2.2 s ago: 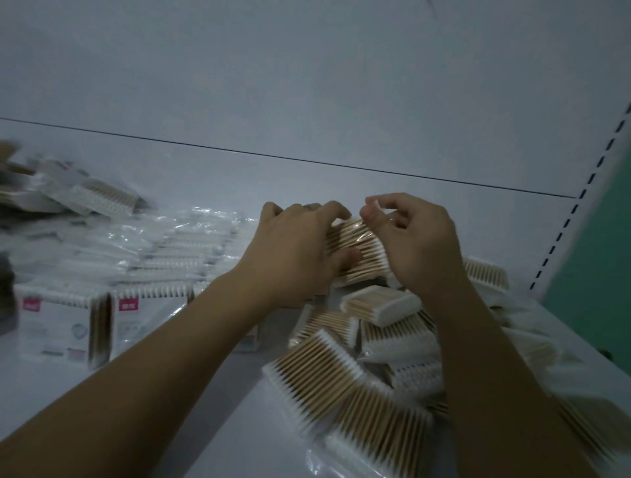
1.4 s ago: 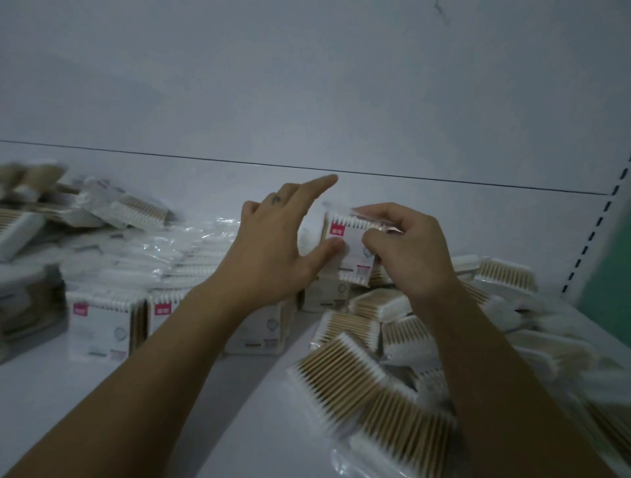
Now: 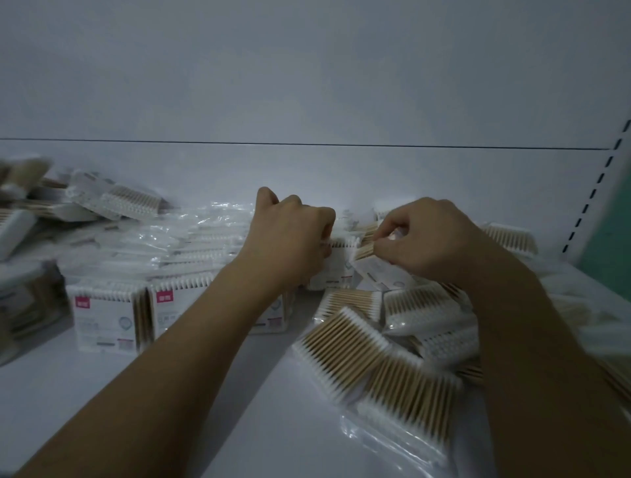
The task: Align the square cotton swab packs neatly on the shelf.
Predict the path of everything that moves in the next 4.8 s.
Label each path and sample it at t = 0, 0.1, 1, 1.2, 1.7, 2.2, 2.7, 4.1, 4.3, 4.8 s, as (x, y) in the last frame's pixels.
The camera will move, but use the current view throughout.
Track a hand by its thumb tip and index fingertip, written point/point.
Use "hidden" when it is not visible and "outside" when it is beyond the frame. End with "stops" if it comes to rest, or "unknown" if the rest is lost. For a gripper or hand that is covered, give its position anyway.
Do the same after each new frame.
square cotton swab pack: (333, 262) (331, 263) (333, 271) (326, 270) (312, 277) (306, 276) hidden hidden hidden hidden
square cotton swab pack: (383, 264) (381, 263) (378, 250) (373, 255) (350, 283) (341, 281) (325, 288) (327, 280) stops
square cotton swab pack: (350, 306) (350, 306) (350, 306) (350, 306) (350, 306) (350, 306) (350, 306) (371, 219) (350, 200) (372, 202)
left hand: (335, 233)/(328, 227) (331, 236)/(325, 230) (331, 240)/(327, 237) (312, 236)/(318, 237) (318, 238)/(329, 207) (319, 223)/(332, 207) (336, 253)/(324, 237) (365, 223)/(360, 180) (339, 219)/(336, 199) (366, 227)/(343, 147)
right hand: (370, 238)/(370, 243) (372, 231)/(371, 234) (356, 243)/(371, 202) (345, 246)/(351, 211) (346, 279)/(335, 227) (339, 265)/(344, 242) (335, 264)/(327, 254) (372, 223)/(372, 212) (374, 215)/(358, 180) (379, 200)/(380, 169)

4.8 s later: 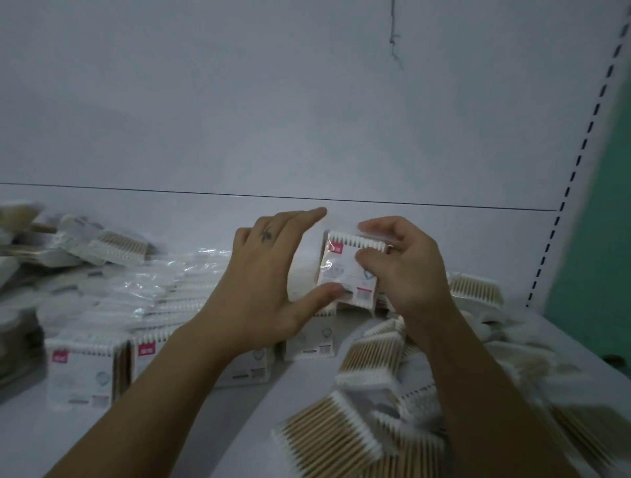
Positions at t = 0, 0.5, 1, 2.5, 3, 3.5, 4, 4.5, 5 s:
square cotton swab pack: (350, 269) (315, 329) (307, 347) stops
round cotton swab tub with green label: hidden hidden hidden (380, 258) (245, 274) outside outside outside outside
left hand: (346, 285)/(325, 210) (324, 308)/(317, 291) (318, 315)/(320, 305) (350, 281)/(337, 218) (282, 311)/(240, 247) outside/(10, 333) outside outside outside
right hand: (359, 255)/(359, 229) (311, 314)/(314, 301) (325, 324)/(321, 306) (372, 241)/(385, 225) (233, 249)/(254, 223) outside outside outside outside/(9, 344)

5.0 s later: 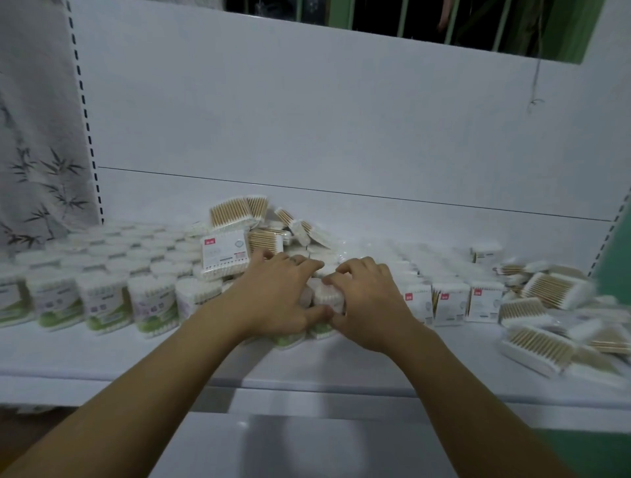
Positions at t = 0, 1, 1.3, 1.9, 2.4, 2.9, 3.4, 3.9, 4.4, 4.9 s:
square cotton swab pack: (486, 254) (486, 254) (486, 254) (486, 254) (486, 254) (483, 263) (484, 258) (523, 237) (514, 254) (498, 240)
left hand: (336, 307)/(323, 260) (337, 294)/(336, 270) (341, 297)/(338, 268) (473, 287)/(465, 256) (531, 277)/(516, 256) (513, 260)/(498, 246) (520, 257)/(500, 247) (525, 242)/(501, 225) (516, 244)/(522, 227) (497, 255)/(481, 233)
right hand: (322, 318)/(329, 291) (351, 307)/(348, 265) (348, 307)/(349, 261) (462, 294)/(463, 249) (532, 272)/(523, 243) (495, 252)/(478, 235) (496, 249)/(489, 243) (544, 232)/(537, 223) (527, 256)/(518, 220) (516, 236)/(507, 225)

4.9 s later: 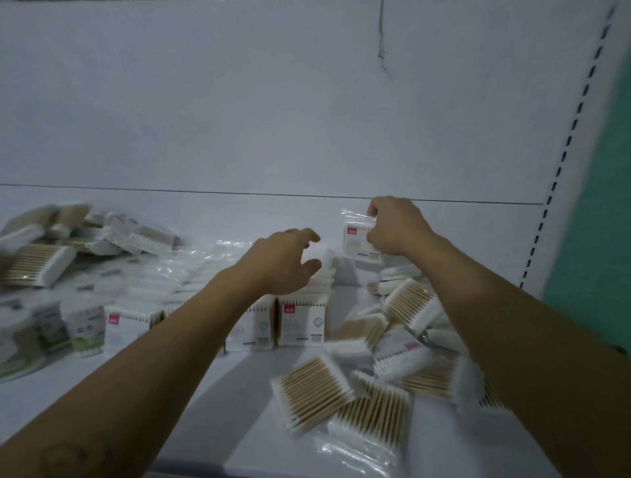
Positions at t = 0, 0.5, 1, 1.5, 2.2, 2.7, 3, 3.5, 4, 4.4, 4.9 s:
square cotton swab pack: (362, 239) (349, 267) (348, 267) (346, 278) (352, 268) hidden hidden hidden hidden hidden hidden
square cotton swab pack: hidden hidden hidden (388, 290) (383, 243) (346, 277) (347, 284) (354, 287) (346, 278) stops
square cotton swab pack: hidden hidden hidden hidden (393, 284) (393, 284) (393, 284) (399, 269) (404, 253) (389, 231) (347, 213)
left hand: (321, 260)/(319, 232) (326, 253)/(332, 244) (334, 252)/(342, 253) (356, 256)/(360, 259) (375, 249)/(374, 226) (331, 255)/(330, 249) (348, 250)/(350, 246) (378, 266)/(377, 257) (373, 260)/(371, 240) (378, 242)/(373, 224) (350, 244)/(330, 212)
right hand: (376, 233)/(372, 218) (360, 255)/(356, 252) (355, 255)/(349, 250) (368, 285)/(381, 263) (382, 214)/(378, 209) (345, 260)/(342, 245) (347, 266)/(347, 256) (382, 299)/(397, 286) (408, 240)/(403, 241) (399, 202)/(392, 209) (353, 208)/(361, 189)

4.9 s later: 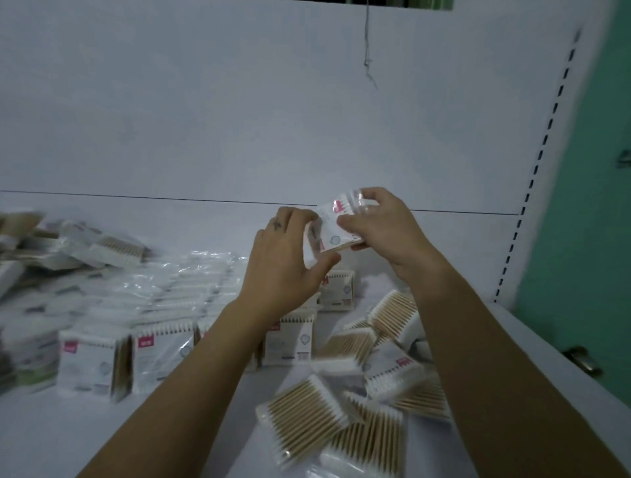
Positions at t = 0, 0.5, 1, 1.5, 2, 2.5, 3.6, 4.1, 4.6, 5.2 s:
square cotton swab pack: (335, 225) (346, 293) (330, 289) (331, 300) (331, 300) (331, 300) hidden hidden hidden hidden
square cotton swab pack: (344, 350) (344, 350) (344, 350) (344, 350) (345, 322) (324, 254) (341, 298) (336, 304) (331, 316) (331, 316)
square cotton swab pack: (392, 370) (392, 370) (392, 370) (392, 370) (392, 370) (392, 370) (392, 370) (392, 370) (392, 370) (346, 293)
left hand: (338, 256)/(317, 223) (319, 284)/(312, 267) (330, 306)/(318, 277) (328, 301)/(324, 269) (335, 291)/(335, 268) (320, 259)/(311, 244) (315, 321)/(327, 287) (323, 315)/(322, 284) (331, 309)/(329, 276) (353, 295)/(350, 263)
right hand: (341, 219)/(348, 199) (346, 281)/(349, 267) (345, 279)/(332, 269) (340, 277)/(340, 267) (338, 323)/(350, 313) (340, 258)/(340, 248) (354, 289)/(358, 274) (349, 288)/(354, 286) (348, 300)/(346, 272) (358, 301)/(355, 300)

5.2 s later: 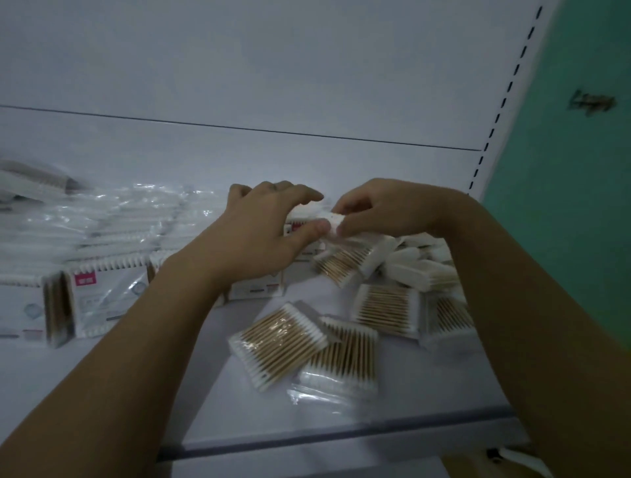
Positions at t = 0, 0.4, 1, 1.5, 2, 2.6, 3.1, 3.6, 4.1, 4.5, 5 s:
square cotton swab pack: (320, 221) (328, 208) (307, 184) (319, 216) (325, 249) (307, 245) (307, 252) (308, 251) (307, 248) hidden hidden
square cotton swab pack: (364, 250) (364, 250) (364, 250) (364, 250) (364, 250) (364, 250) (364, 250) (364, 250) (364, 250) (364, 250) (380, 232)
left hand: (331, 218)/(325, 189) (321, 214)/(301, 157) (300, 184)/(295, 136) (309, 213)/(321, 186) (316, 222)/(329, 213) (297, 202)/(311, 197) (323, 229)/(316, 213) (309, 230)/(301, 204) (305, 239)/(288, 217) (346, 248)/(339, 229) (378, 236)/(359, 218)
right hand: (334, 228)/(329, 229) (321, 183)/(315, 203) (328, 194)/(330, 177) (338, 295)/(325, 267) (344, 243)/(342, 228) (318, 237)/(319, 210) (308, 229)/(323, 220) (293, 227)/(317, 218) (296, 237)/(313, 213) (347, 269)/(347, 239) (349, 204)/(364, 227)

